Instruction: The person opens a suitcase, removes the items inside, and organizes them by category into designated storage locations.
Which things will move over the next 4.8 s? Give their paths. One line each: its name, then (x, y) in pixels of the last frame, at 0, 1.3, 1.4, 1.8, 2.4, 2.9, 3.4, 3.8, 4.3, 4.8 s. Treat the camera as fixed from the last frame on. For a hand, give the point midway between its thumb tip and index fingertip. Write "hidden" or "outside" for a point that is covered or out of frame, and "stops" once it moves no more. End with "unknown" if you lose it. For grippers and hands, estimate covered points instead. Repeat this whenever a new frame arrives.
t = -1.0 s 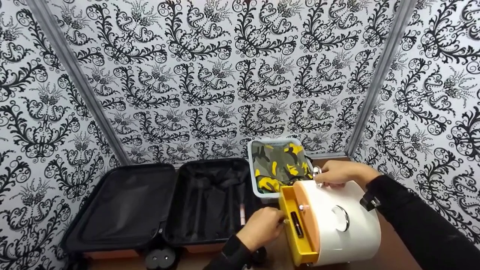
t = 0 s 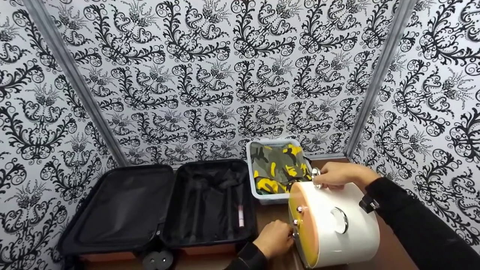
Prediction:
pale green organizer drawer: (297, 240) (284, 236) (284, 236) (286, 239) stops
pink lip gloss tube: (241, 216) (241, 216) (241, 216) (241, 216) (241, 216) (238, 221) (237, 217) (262, 190) (291, 229) (288, 238)
left hand: (291, 241) (264, 245) (264, 245) (253, 211) (242, 208) (242, 214) (243, 209) (262, 199) (289, 233) (284, 227)

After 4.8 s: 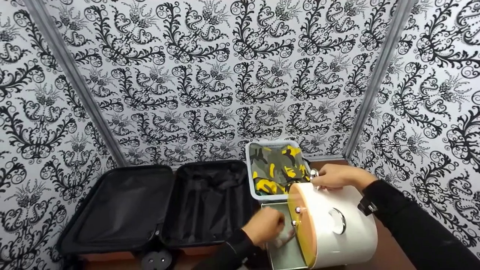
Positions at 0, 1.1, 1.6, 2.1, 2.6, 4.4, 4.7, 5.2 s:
white cosmetic organizer box: (334, 224) (333, 224) (332, 223) (333, 223) (333, 223) hidden (350, 186) (346, 181)
yellow organizer drawer: (301, 229) (301, 229) (301, 229) (301, 229) (301, 229) hidden (361, 207) (350, 200)
pale green organizer drawer: (285, 246) (284, 236) (295, 243) (295, 240) (295, 240) hidden (355, 218) (351, 211)
left hand: (282, 228) (268, 245) (290, 243) (281, 239) (224, 228) (228, 249) stops

